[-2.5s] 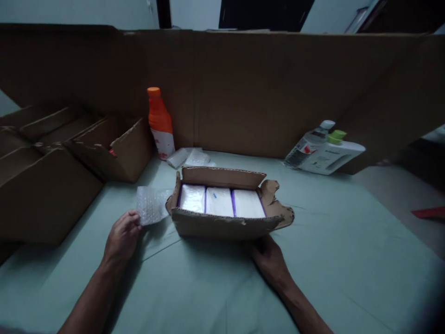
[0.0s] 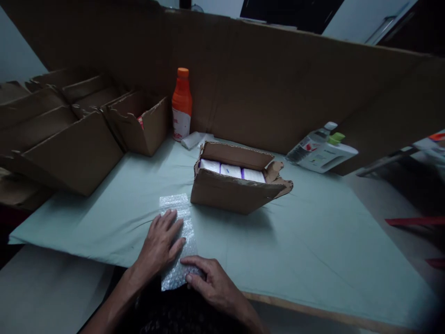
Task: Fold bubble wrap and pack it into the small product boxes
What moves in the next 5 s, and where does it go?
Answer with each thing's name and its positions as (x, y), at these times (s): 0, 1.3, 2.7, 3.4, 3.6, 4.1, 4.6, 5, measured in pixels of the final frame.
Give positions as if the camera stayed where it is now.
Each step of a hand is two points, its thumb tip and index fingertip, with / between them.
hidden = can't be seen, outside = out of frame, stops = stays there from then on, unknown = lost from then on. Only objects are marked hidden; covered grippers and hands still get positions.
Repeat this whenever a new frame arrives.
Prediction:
clear bubble wrap sheet: (177, 241) (176, 231) (175, 224) stops
left hand: (179, 235)/(182, 220) (169, 263)/(178, 252) (170, 247)/(175, 238) (170, 248)/(175, 240) (170, 248)/(175, 241) (170, 248)/(175, 240) (160, 241)/(165, 232) (166, 240)/(172, 229)
right hand: (188, 276)/(178, 261) (188, 266)/(178, 258) (190, 254)/(189, 232) (189, 253)/(186, 239) (189, 255)/(184, 241) (189, 256)/(182, 244) (191, 255)/(183, 245) (182, 256)/(173, 244)

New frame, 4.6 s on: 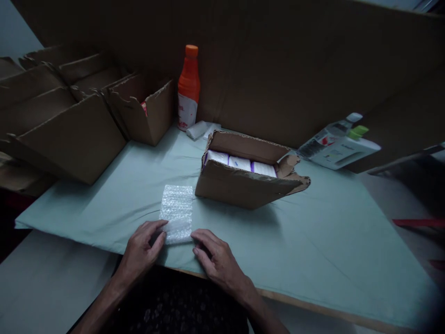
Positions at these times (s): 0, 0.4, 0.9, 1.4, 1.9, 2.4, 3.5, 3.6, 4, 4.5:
clear bubble wrap sheet: (177, 214) (178, 214) (177, 213) (174, 216) (174, 215) (173, 217) (173, 228) (173, 225) (170, 221) (165, 236)
left hand: (165, 233)/(169, 224) (170, 232)/(176, 221) (161, 241)/(173, 230) (160, 240)/(167, 233) (161, 229)/(168, 222) (162, 240)/(168, 229) (162, 236)/(166, 228) (162, 230)/(165, 223) (160, 225)/(159, 213) (161, 224)/(157, 207)
right hand: (196, 249)/(187, 238) (187, 249)/(178, 236) (184, 243)/(176, 235) (183, 244)/(176, 241) (185, 242)/(178, 232) (183, 239)/(176, 234) (186, 241)/(178, 232) (188, 240)/(180, 230) (185, 233)/(178, 226) (180, 248)/(176, 237)

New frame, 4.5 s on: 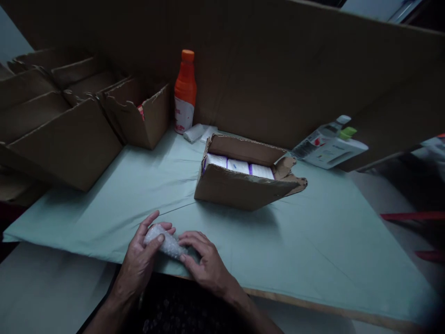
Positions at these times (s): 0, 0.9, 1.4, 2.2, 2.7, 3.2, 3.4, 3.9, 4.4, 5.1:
clear bubble wrap sheet: (165, 242) (231, 222) (304, 160) (272, 164) (277, 166) (261, 168) (257, 170) (242, 170) (254, 174) (257, 178)
left hand: (162, 230)/(156, 213) (195, 186)/(196, 173) (219, 175)/(229, 161) (217, 201)/(228, 197) unknown
right hand: (181, 254)/(177, 243) (242, 232)/(236, 221) (308, 176)/(308, 162) (284, 174)/(275, 165) (289, 171)/(282, 168) (269, 172)/(261, 164) (256, 178)/(252, 159) (247, 181)/(241, 172) (270, 180)/(260, 177) (280, 183)/(275, 188)

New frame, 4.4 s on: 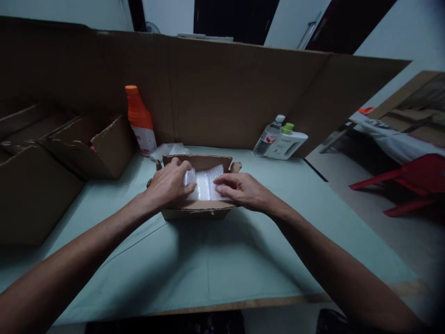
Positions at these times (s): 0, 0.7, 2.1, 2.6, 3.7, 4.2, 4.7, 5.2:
clear bubble wrap sheet: (205, 184) (208, 186) (203, 184) (201, 183) (43, 188) stops
cardboard box of purple-and-white tissue packs: (198, 189) (198, 189) (198, 189) (198, 189) (199, 194) (181, 194) (90, 214) (48, 197)
left hand: (193, 183)/(191, 171) (191, 188)/(201, 179) (170, 186)/(170, 189) (169, 187)/(169, 189) (171, 215)/(164, 199) (148, 228)/(138, 212) (76, 250)/(64, 241) (59, 234)/(38, 232)
right hand: (216, 187)/(212, 185) (230, 187)/(230, 191) (234, 187)/(237, 189) (233, 187)/(234, 188) (219, 215)/(223, 205) (207, 213)/(216, 200) (140, 210)/(145, 191) (109, 213)/(112, 188)

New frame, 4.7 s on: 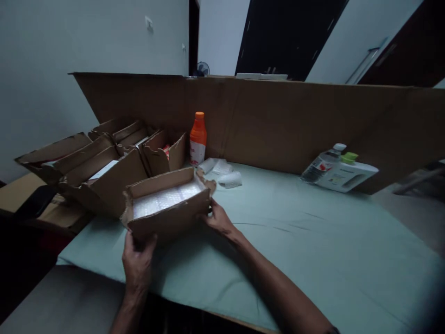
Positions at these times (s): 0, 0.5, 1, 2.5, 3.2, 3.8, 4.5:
cardboard box of purple-and-white tissue packs: (169, 206) (140, 188) (140, 186) (135, 189) stops
left hand: (156, 231)/(144, 223) (141, 217)/(125, 212) (148, 219)/(131, 212) (166, 252)/(161, 244) stops
right hand: (197, 213)/(200, 198) (166, 210)/(170, 190) (162, 212)/(163, 196) (182, 283)/(183, 263) stops

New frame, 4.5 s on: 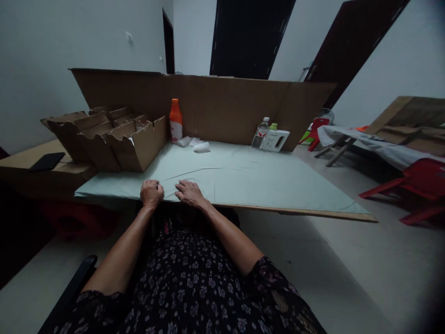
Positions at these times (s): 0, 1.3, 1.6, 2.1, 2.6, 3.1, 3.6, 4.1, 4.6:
clear bubble wrap sheet: (136, 137) (136, 137) (136, 140) (136, 148) (185, 121) (193, 138) stops
clear bubble wrap sheet: hidden (109, 125) (118, 132) (124, 135) (144, 94) (199, 141) stops
small clear bubble wrap piece: hidden hidden hidden (161, 121) (161, 121) (161, 121) (183, 125) (203, 128) (220, 137)
left hand: (163, 183)/(159, 180) (100, 122)/(104, 123) (117, 134)/(116, 131) (132, 127)/(128, 128) (138, 87)/(136, 91) (137, 112)/(137, 114) (140, 125)/(139, 125) (140, 130)/(141, 130) unknown
right hand: (176, 193)/(175, 187) (157, 131)/(156, 133) (139, 133)/(143, 132) (142, 130)/(141, 132) (186, 112)/(187, 113) (166, 114)/(165, 115) unknown

